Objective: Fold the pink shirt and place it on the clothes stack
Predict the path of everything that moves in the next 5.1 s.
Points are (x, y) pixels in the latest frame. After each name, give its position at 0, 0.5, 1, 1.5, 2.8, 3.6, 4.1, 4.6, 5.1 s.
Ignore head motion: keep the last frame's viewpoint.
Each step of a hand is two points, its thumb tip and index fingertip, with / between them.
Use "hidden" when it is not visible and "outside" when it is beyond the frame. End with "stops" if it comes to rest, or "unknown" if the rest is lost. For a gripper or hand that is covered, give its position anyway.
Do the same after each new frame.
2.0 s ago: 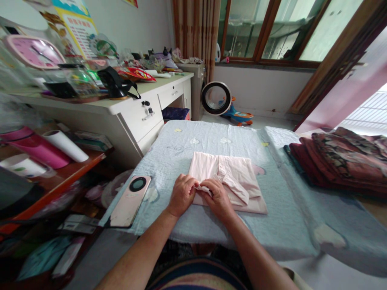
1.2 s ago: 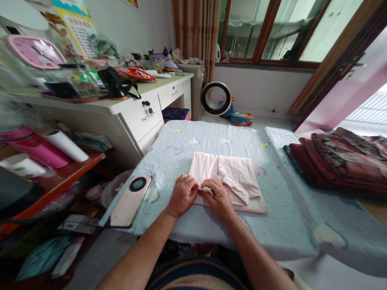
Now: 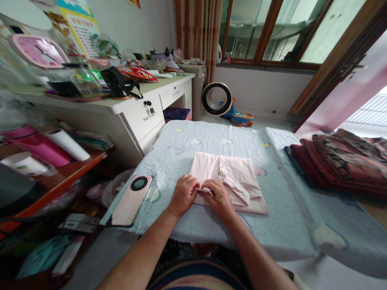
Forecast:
left hand: (197, 186)/(198, 190) (193, 186)/(196, 189) (185, 180)/(188, 179) (190, 177)/(190, 174) (193, 173)/(189, 166) (205, 169)/(203, 163) (197, 158)/(200, 153) unknown
right hand: (205, 191)/(201, 190) (204, 193)/(199, 192) (202, 200)/(197, 196) (202, 199)/(196, 196) (256, 183)/(255, 180) (253, 176)/(251, 174) (247, 190)/(250, 190) (241, 163)/(242, 164) (231, 161)/(232, 163)

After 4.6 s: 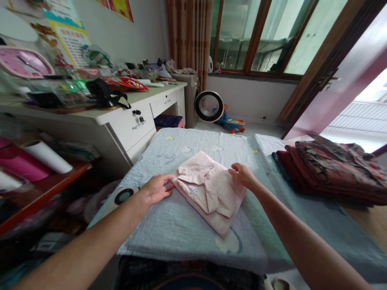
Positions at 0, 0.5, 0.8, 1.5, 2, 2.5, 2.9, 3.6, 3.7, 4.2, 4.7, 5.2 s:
pale pink collared shirt: (210, 189) (210, 189) (216, 188) (202, 186) (201, 186) (205, 184) (211, 184) (210, 190) stops
right hand: (230, 170)/(231, 171) (221, 168)/(222, 171) (229, 169)/(230, 170) (233, 180)/(234, 181) (225, 163)/(227, 165) (226, 165)/(225, 166) (240, 185)/(238, 186) (218, 181)/(215, 181) (220, 180)/(216, 182) (219, 180)/(218, 186) (217, 183)/(220, 172) (238, 182)/(241, 177)

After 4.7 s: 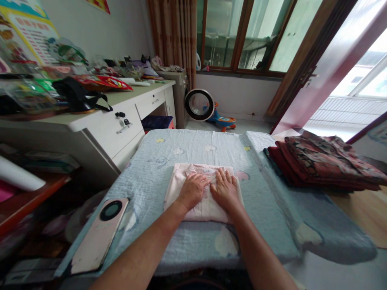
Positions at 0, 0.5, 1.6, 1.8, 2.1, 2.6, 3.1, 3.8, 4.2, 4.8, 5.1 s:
left hand: (205, 186)/(212, 183) (180, 177)/(176, 170) (206, 187)/(206, 176) (205, 187)/(204, 175) (200, 185)/(189, 168) (188, 182)/(183, 168) (201, 199)/(192, 179) (197, 190)/(197, 179) (225, 174)/(232, 170) (226, 177)/(227, 176) (223, 172)/(225, 173)
right hand: (213, 184)/(215, 172) (234, 181)/(236, 176) (207, 184)/(207, 175) (208, 184)/(210, 174) (212, 181)/(219, 172) (221, 180)/(222, 169) (209, 195)/(214, 182) (234, 182)/(230, 177) (233, 178)/(229, 176) (232, 175)/(231, 178) (234, 173)/(234, 178)

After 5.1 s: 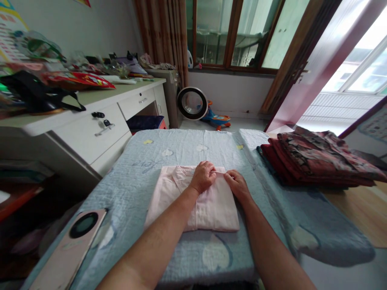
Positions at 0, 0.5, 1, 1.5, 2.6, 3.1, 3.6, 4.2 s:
left hand: (213, 174)/(215, 174) (219, 175)/(215, 173) (219, 173)/(217, 174) (213, 169)/(214, 166) (216, 173)/(215, 175) (206, 172)/(210, 169) (212, 174)/(211, 177) (213, 173)/(217, 177)
right hand: (225, 174)/(225, 180) (226, 178)/(225, 181) (220, 175)/(220, 176) (227, 178)/(226, 180) (225, 179)/(228, 184) (227, 177)/(224, 176) (220, 178)/(218, 181) (219, 174)/(216, 180)

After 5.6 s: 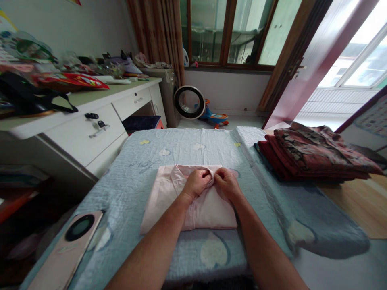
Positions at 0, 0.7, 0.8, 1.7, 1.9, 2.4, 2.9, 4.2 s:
left hand: (211, 176)/(214, 178) (207, 172)/(209, 175) (210, 173)/(212, 174) (207, 178)/(214, 173) (200, 173)/(207, 166) (206, 172)/(208, 171) (208, 172)/(209, 171) (197, 168)/(200, 165)
right hand: (215, 175)/(216, 178) (216, 175)/(216, 178) (216, 175)/(215, 174) (214, 174)/(209, 170) (213, 174)/(209, 174) (214, 175)/(210, 174) (215, 175)/(210, 172) (215, 171)/(215, 170)

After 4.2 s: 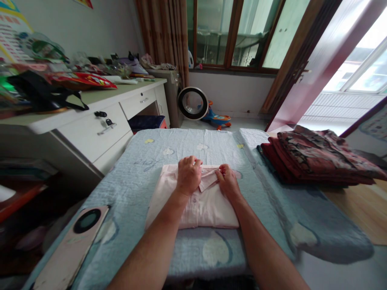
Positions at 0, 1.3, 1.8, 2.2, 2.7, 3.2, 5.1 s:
left hand: (201, 168)/(203, 164) (210, 174)/(210, 177) (209, 171)/(210, 172) (214, 175)/(215, 176) (209, 175)/(211, 167) (212, 169)/(211, 170) (181, 170)/(182, 163)
right hand: (218, 171)/(218, 170) (218, 173)/(215, 167) (216, 174)/(216, 169) (223, 177)/(219, 172) (224, 176)/(225, 179) (225, 175)/(224, 180) unknown

